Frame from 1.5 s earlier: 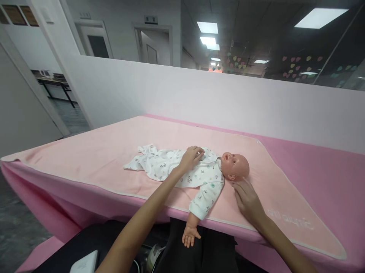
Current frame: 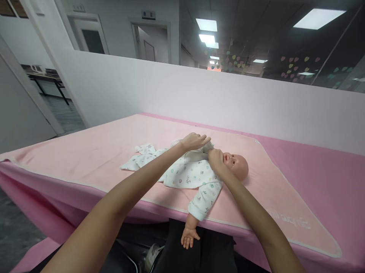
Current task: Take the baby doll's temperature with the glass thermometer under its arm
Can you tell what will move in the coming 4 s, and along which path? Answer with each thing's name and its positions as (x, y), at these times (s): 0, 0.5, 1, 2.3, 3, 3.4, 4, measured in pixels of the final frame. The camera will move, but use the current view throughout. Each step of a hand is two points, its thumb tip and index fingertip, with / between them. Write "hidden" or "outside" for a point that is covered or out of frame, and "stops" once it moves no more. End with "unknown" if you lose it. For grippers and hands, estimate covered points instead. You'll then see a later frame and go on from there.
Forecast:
left hand: (202, 140)/(205, 142) (198, 151)/(200, 153) (174, 149)/(178, 153) (203, 149)/(197, 152) stops
right hand: (209, 154)/(209, 159) (217, 153)/(217, 157) (219, 165)/(213, 166) (246, 156)/(233, 157) (236, 158)/(237, 153) (237, 159)/(237, 154) (243, 157)/(238, 156)

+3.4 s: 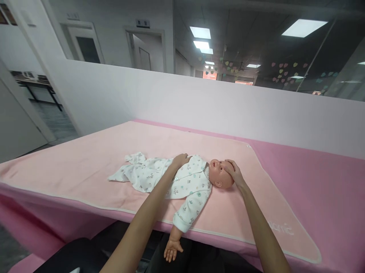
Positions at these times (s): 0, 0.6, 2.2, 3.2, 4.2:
left hand: (192, 156)/(188, 159) (191, 158)/(187, 160) (196, 154)/(197, 159) (206, 170)/(207, 168) (199, 164)/(199, 161)
right hand: (224, 167)/(226, 162) (231, 165)/(227, 163) (199, 154)/(201, 152) (245, 202)/(243, 203) (200, 174)/(199, 165)

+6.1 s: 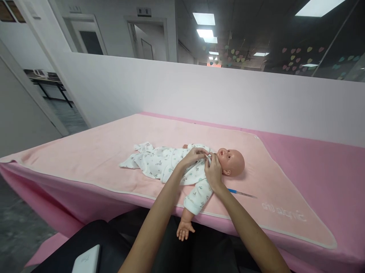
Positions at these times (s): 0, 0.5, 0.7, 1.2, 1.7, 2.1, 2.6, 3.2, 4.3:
left hand: (207, 158)/(209, 156) (205, 157)/(209, 157) (205, 158)/(211, 155) (206, 160)/(211, 155) (207, 159)/(211, 157) (203, 159)/(211, 156) (205, 159)/(211, 156) (196, 163)/(199, 159) (192, 162)/(196, 161)
right hand: (208, 159)/(208, 154) (208, 160)/(207, 154) (209, 160)/(207, 154) (210, 160)/(205, 154) (211, 160)/(206, 153) (209, 159)/(207, 154) (208, 160)/(205, 155) (201, 159)/(197, 160) (199, 159)/(195, 157)

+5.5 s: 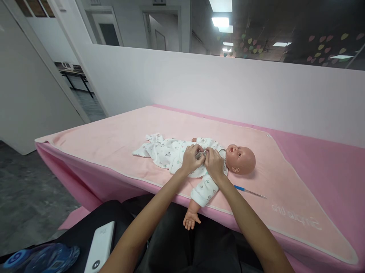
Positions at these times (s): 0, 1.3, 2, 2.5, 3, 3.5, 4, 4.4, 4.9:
left hand: (201, 155)/(202, 153) (201, 154)/(202, 154) (199, 152)/(202, 150) (202, 153)/(205, 153) (202, 154)/(204, 154) (202, 154)/(204, 154) (202, 156)/(203, 154) (186, 157)/(189, 155) (184, 154)/(188, 152)
right hand: (207, 151)/(205, 151) (205, 153)/(203, 154) (206, 152)/(203, 152) (207, 152)/(203, 152) (207, 152)/(204, 152) (207, 152)/(204, 152) (207, 152)/(204, 152) (208, 154)/(202, 152) (191, 156)/(192, 156)

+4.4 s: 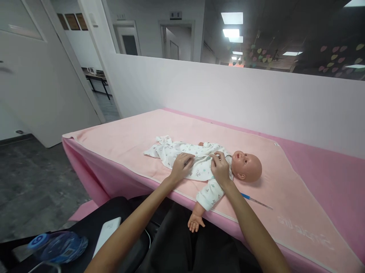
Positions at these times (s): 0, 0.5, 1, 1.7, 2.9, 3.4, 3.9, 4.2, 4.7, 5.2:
left hand: (194, 160)/(196, 159) (191, 157)/(195, 156) (194, 160)/(197, 158) (197, 161)/(199, 159) (192, 158)/(189, 161) (188, 155)/(185, 159) (199, 165)/(204, 164) (196, 162)/(199, 163) (188, 153)/(189, 149) (185, 150)/(187, 151)
right hand: (215, 159)/(209, 156) (198, 159)/(199, 160) (199, 159)/(197, 160) (201, 159)/(198, 161) (201, 157)/(200, 159) (205, 157)/(203, 159) (206, 157)/(205, 159) (206, 156)/(205, 158) (207, 156)/(206, 158) (209, 166)/(209, 159)

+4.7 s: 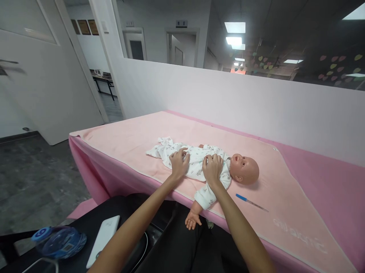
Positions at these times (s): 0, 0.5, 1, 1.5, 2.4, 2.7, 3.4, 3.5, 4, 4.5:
glass thermometer with blue end: (252, 202) (252, 202) (252, 205) (256, 191) (268, 166) (295, 169) (242, 195) stops
left hand: (189, 154)/(189, 150) (186, 151)/(187, 152) (187, 153)/(188, 151) (186, 153)/(189, 153) (186, 153)/(189, 154) (186, 154)/(189, 154) (186, 154)/(189, 155) (186, 154)/(189, 155) (192, 155)/(196, 154) (224, 162)/(225, 162)
right hand: (207, 157)/(206, 159) (208, 167)/(208, 161) (257, 203)/(256, 202) (254, 189)/(256, 193) (250, 169)/(244, 174) (274, 167)/(263, 176) (251, 183)/(248, 195) (249, 186)/(245, 195) (242, 202)/(235, 195) (246, 207)/(238, 194)

